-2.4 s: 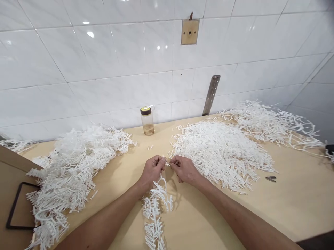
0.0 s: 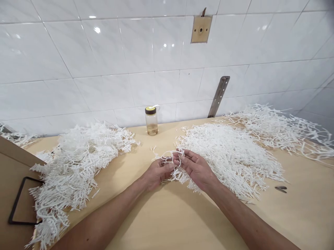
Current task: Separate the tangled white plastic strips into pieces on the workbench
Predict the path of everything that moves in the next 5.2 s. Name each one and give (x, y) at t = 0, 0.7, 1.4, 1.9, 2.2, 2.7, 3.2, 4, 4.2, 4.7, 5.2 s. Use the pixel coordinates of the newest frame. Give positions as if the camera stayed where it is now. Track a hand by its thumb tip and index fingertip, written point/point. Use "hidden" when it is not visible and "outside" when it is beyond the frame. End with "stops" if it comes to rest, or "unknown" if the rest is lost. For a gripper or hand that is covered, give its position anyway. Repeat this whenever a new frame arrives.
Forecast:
branched white plastic sprig: (176, 167) (171, 166) (167, 162) (165, 163) (162, 161) (163, 160) (168, 164) (166, 161) (165, 160) (163, 156) (173, 155)
left hand: (175, 165)/(177, 162) (173, 162)/(172, 162) (166, 158)/(161, 151) (159, 157)/(155, 151) (156, 154)/(151, 149) (160, 156)/(156, 149) (168, 158)/(163, 150) (161, 156)/(156, 153) (159, 153)/(159, 158) (146, 155)/(142, 160) unknown
right hand: (181, 157)/(178, 151) (179, 158)/(177, 149) (171, 168)/(171, 166) (175, 160)/(178, 162) (175, 161)/(177, 161) (175, 164)/(175, 164) (170, 171)/(172, 170) (174, 164)/(181, 171) (176, 161)/(184, 169) (179, 158)/(189, 167) (185, 154)/(195, 163)

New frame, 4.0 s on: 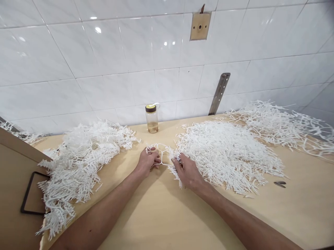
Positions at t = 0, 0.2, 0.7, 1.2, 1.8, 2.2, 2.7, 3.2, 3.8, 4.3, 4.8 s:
branched white plastic sprig: (166, 157) (165, 156) (162, 152) (172, 151) (190, 150) (173, 146) (153, 175) (160, 180) (153, 182) (152, 175) (152, 175)
left hand: (161, 152)/(156, 150) (159, 149)/(159, 154) (146, 152)/(143, 156) unknown
right hand: (173, 159)/(180, 166) (175, 157)/(183, 164) (178, 153)/(188, 162) (183, 150)/(193, 158) (201, 138)/(210, 149) (189, 141)/(197, 149) (160, 174)/(163, 173) (167, 170)/(168, 171) (172, 193)/(170, 194) (176, 178)/(177, 181) (177, 181)/(176, 181)

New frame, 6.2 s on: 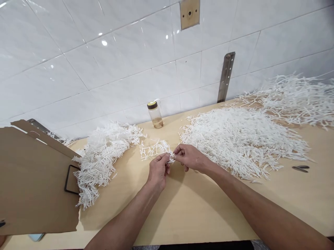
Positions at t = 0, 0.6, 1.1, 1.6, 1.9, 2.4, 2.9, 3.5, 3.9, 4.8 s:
branched white plastic sprig: (159, 151) (167, 146) (167, 144) (167, 142) (166, 141) (167, 141) stops
left hand: (172, 153)/(170, 157) (175, 153)/(172, 158) (172, 149)/(169, 155) (171, 147)/(170, 154) (170, 146)/(168, 152) (173, 147)/(173, 154) (171, 148)/(171, 156) (172, 150)/(171, 158) (174, 150)/(172, 159) (171, 149)/(169, 156)
right hand: (175, 158)/(176, 156) (175, 151)/(177, 155) (171, 152)/(171, 154) (171, 149)/(176, 153) (173, 148)/(178, 152) (177, 147)/(177, 149) (176, 148)/(176, 150) (174, 150)/(174, 155) (177, 151)/(177, 154) (192, 136)/(190, 135)

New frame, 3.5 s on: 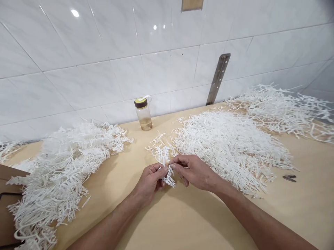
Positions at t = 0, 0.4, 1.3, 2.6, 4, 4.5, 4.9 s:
branched white plastic sprig: (164, 156) (165, 157) (162, 156) (163, 158) (164, 163) (161, 159) (162, 157)
right hand: (172, 165)/(171, 171) (175, 165)/(174, 169) (192, 146)/(190, 145) (171, 166)/(167, 168) (183, 155)/(182, 160) (177, 158)/(173, 158) (170, 169)/(168, 174)

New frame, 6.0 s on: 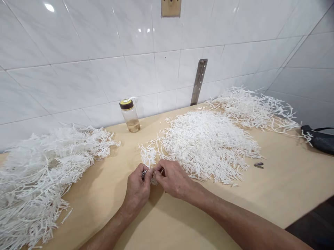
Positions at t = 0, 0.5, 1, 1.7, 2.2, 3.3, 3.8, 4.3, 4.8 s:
branched white plastic sprig: (150, 158) (144, 158) (143, 157) (144, 156) (146, 154) (140, 157) (143, 155) stops
left hand: (153, 170)/(150, 178) (150, 167)/(147, 174) (150, 164)/(148, 170) (152, 164)/(150, 171) (154, 166)/(151, 172) (147, 161)/(146, 170) (152, 164)/(149, 170) (154, 166)/(151, 172) (150, 169)/(148, 175)
right hand: (158, 173)/(157, 177) (162, 160)/(162, 162) (176, 149)/(174, 147) (153, 169)/(153, 172) (157, 169)/(156, 172) (191, 138)/(190, 136) (156, 171)/(154, 175) (156, 170)/(156, 173) (155, 175)/(156, 180)

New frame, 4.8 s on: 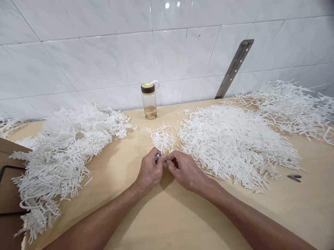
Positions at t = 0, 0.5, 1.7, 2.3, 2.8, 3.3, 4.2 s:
branched white plastic sprig: (163, 142) (159, 142) (160, 142) (160, 141) (159, 143) (159, 143) (153, 147)
left hand: (167, 155)/(163, 161) (169, 151)/(164, 157) (172, 154)/(166, 158) (173, 153)/(166, 160) (171, 153)/(166, 163) (170, 154)/(165, 164) (172, 158)/(169, 172)
right hand: (170, 162)/(172, 167) (182, 147)/(183, 148) (171, 160)/(170, 163) (173, 155)/(175, 161) (172, 159)/(172, 163) (172, 160)/(172, 164) (181, 151)/(180, 152)

